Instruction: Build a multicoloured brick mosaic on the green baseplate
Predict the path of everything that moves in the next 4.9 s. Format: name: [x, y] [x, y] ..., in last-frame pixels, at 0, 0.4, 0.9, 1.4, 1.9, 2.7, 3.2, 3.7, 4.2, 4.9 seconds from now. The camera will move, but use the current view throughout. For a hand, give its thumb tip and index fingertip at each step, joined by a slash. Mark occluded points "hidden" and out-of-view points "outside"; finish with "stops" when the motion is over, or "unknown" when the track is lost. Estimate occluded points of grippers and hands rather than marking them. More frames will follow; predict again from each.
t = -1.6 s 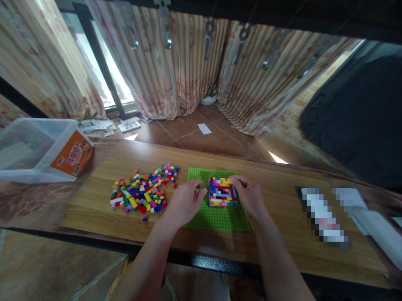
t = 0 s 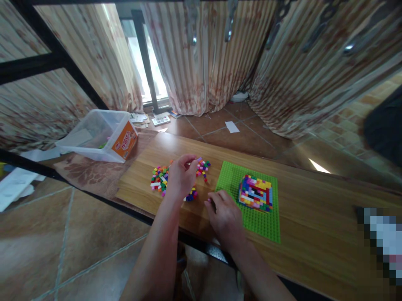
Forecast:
small purple brick: hidden hidden hidden hidden [318, 188] [273, 180] hidden hidden hidden hidden
left hand: [198, 161]/[200, 159] [196, 160]/[198, 157] [199, 159]/[197, 155] [216, 164]/[212, 160] [242, 181]/[238, 177] [245, 189]/[245, 183] [245, 190]/[245, 184] [245, 190]/[246, 184] [214, 177]/[220, 179] [202, 192]/[206, 196]
right hand: [209, 200]/[206, 198] [189, 205]/[187, 197] [188, 197]/[187, 195] [263, 174]/[253, 168] [322, 185]/[314, 184] [275, 181]/[267, 180] [271, 180]/[266, 181] [271, 180]/[266, 181] [286, 181]/[276, 183] [279, 184]/[275, 184]

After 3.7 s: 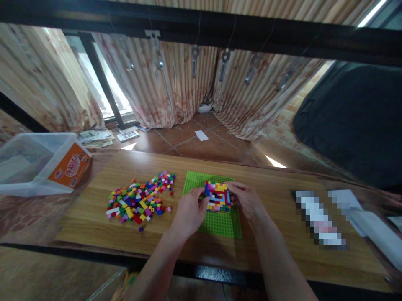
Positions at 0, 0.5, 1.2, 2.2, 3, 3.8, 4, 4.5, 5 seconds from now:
left hand: [206, 199]/[207, 192] [175, 191]/[183, 192] [166, 209]/[171, 213] [202, 189]/[206, 178] [203, 186]/[203, 176] [205, 184]/[208, 181] [205, 184]/[208, 181] [204, 184]/[208, 182] [166, 198]/[173, 198]
right hand: [225, 185]/[224, 185] [234, 184]/[231, 186] [232, 187]/[231, 187] [233, 187]/[230, 186] [232, 187]/[228, 187] stops

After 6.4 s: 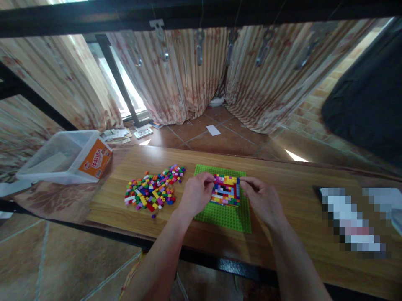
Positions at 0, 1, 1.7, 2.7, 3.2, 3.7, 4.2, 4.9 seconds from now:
handful of small multicoloured bricks: hidden hidden hidden [174, 175] [174, 175] [174, 175] [174, 175] [166, 179]
left hand: [211, 184]/[215, 183] [209, 187]/[216, 179] [211, 188]/[217, 182] [212, 191]/[220, 183] [210, 193]/[220, 183] [206, 189]/[216, 189] [138, 165]/[141, 163] [115, 166]/[117, 165]
right hand: [242, 182]/[238, 181] [217, 180]/[215, 183] [219, 179]/[218, 182] [221, 188]/[218, 183] [220, 188]/[218, 183] [226, 185]/[226, 179] [177, 192]/[178, 181] [158, 180]/[164, 179]

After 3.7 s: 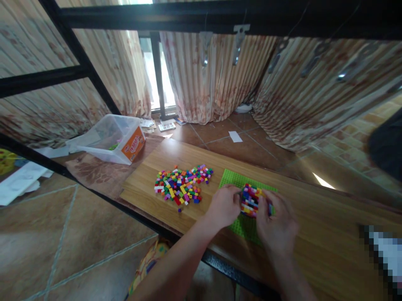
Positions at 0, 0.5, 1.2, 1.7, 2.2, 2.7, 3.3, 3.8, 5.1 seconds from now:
handful of small multicoloured bricks: [202, 174] [202, 174] [193, 176] [198, 178] [201, 174] [205, 168] [176, 173] [162, 172] [188, 177]
left hand: [236, 196]/[246, 198] [180, 157]/[181, 156] [159, 154]/[160, 153] [164, 155]/[165, 154] [166, 153]/[166, 154] [187, 158]/[192, 164] [173, 161]/[172, 160] [158, 160]/[156, 160] [185, 164]/[185, 164]
right hand: [263, 198]/[261, 191] [210, 192]/[211, 181] [186, 175]/[190, 175] [189, 174]/[196, 180] [194, 171]/[199, 180] [209, 147]/[206, 163] [208, 155]/[209, 158] [196, 175]/[202, 180] [184, 151]/[185, 169]

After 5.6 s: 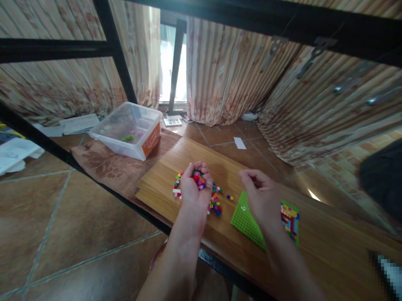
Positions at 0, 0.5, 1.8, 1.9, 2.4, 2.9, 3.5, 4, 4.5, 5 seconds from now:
handful of small multicoloured bricks: [199, 179] [200, 180] [240, 201] [245, 201] [261, 208] [275, 248] [274, 259] [272, 255] [271, 257] [259, 254]
left hand: [195, 165]/[199, 164] [197, 166]/[200, 167] [239, 185]/[246, 186] [243, 186]/[250, 189] [272, 200]/[267, 202] [289, 234]/[276, 238] [287, 244]/[275, 250] [284, 245]/[278, 249] [283, 243]/[278, 251] [269, 235]/[271, 237]
right hand: [242, 174]/[237, 177] [228, 189]/[224, 190] [253, 204]/[246, 195] [271, 205]/[264, 199] [308, 216]/[295, 209] unknown

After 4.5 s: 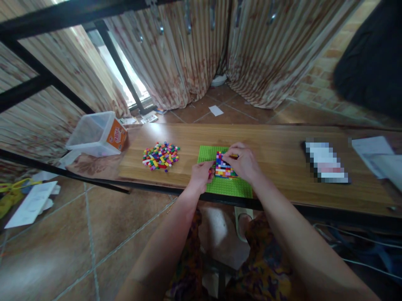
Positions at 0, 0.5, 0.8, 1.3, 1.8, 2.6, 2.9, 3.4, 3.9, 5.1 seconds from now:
handful of small multicoloured bricks: [210, 173] [198, 173] [198, 172] [205, 172] [203, 173] [206, 174] [207, 174] hidden hidden hidden
left hand: [216, 162]/[214, 168] [200, 159]/[204, 161] [194, 160]/[199, 158] [201, 160]/[211, 154] [200, 161]/[206, 158] [209, 160]/[209, 167] [209, 159]/[210, 167] [216, 161]/[215, 171] [215, 160]/[216, 170] [213, 158]/[215, 168]
right hand: [223, 156]/[223, 159] [233, 152]/[230, 153] [241, 151]/[237, 153] [216, 170]/[208, 166] [212, 164]/[208, 164] [210, 162]/[204, 161] [211, 161]/[205, 163] [214, 159]/[212, 164] [221, 156]/[219, 160] [226, 157]/[228, 156]

